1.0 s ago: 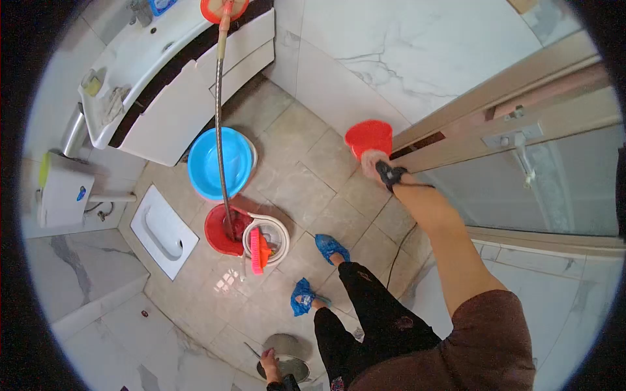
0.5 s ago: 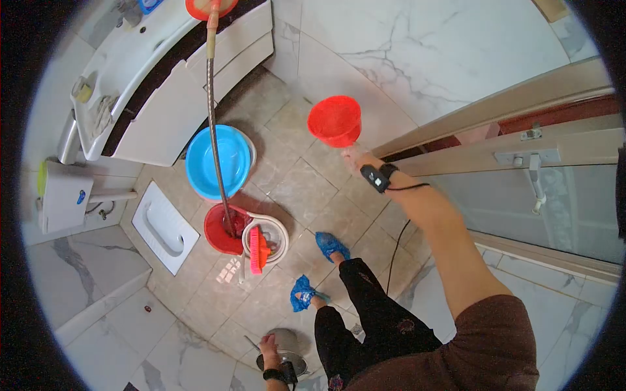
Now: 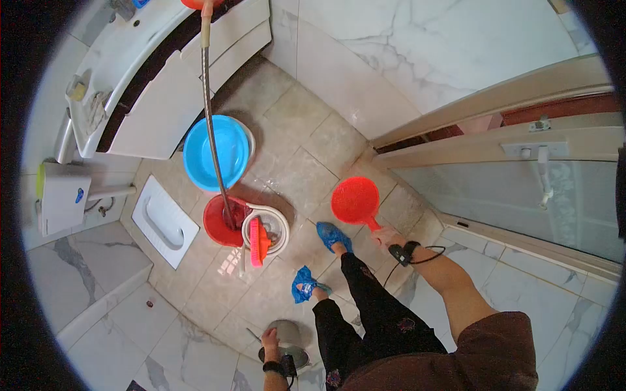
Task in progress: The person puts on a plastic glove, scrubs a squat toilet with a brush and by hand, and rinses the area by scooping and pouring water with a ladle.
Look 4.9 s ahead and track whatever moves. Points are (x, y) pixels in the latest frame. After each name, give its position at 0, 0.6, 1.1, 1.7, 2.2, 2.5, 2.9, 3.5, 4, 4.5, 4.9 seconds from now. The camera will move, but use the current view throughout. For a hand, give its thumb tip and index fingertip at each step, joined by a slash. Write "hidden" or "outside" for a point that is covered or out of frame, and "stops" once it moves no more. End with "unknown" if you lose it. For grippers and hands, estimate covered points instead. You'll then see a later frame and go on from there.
red plastic ladle: (356, 201) (373, 189) (365, 196) (343, 207) (286, 234) (270, 257) (263, 280) (250, 320) (245, 313) (246, 298) (244, 300)
left hand: (276, 329)/(276, 328) (277, 334)/(277, 332) (279, 328)/(278, 326) (284, 338)/(285, 335) (293, 340)/(294, 338) (288, 343)/(288, 339) (328, 352)/(328, 349) (332, 343)/(334, 340) (326, 303)/(325, 302) (322, 288)/(322, 290) (322, 286)/(325, 286)
right hand: (376, 242)/(379, 241) (369, 200)/(368, 201) (343, 215)/(346, 216) (342, 239)/(348, 238) (328, 258)/(330, 258) (309, 275)/(311, 271) (295, 286)/(297, 282) (275, 317)/(274, 313) (262, 310)/(262, 309) (257, 294)/(259, 293) (254, 297)/(254, 295)

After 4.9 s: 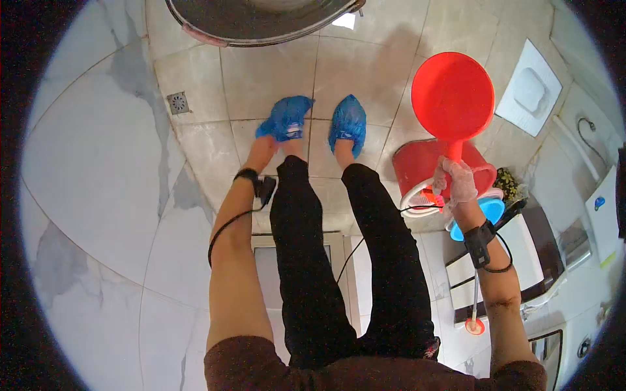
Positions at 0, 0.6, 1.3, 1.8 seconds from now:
red plastic ladle: (453, 99) (440, 98) (439, 91) (485, 111)
left hand: (278, 144)/(273, 145) (264, 148)/(255, 154) (291, 186)/(285, 188) (279, 207)/(279, 204)
right hand: (443, 163)/(442, 167) (435, 160)/(435, 166) (437, 159)/(440, 170) (468, 191)/(465, 200)

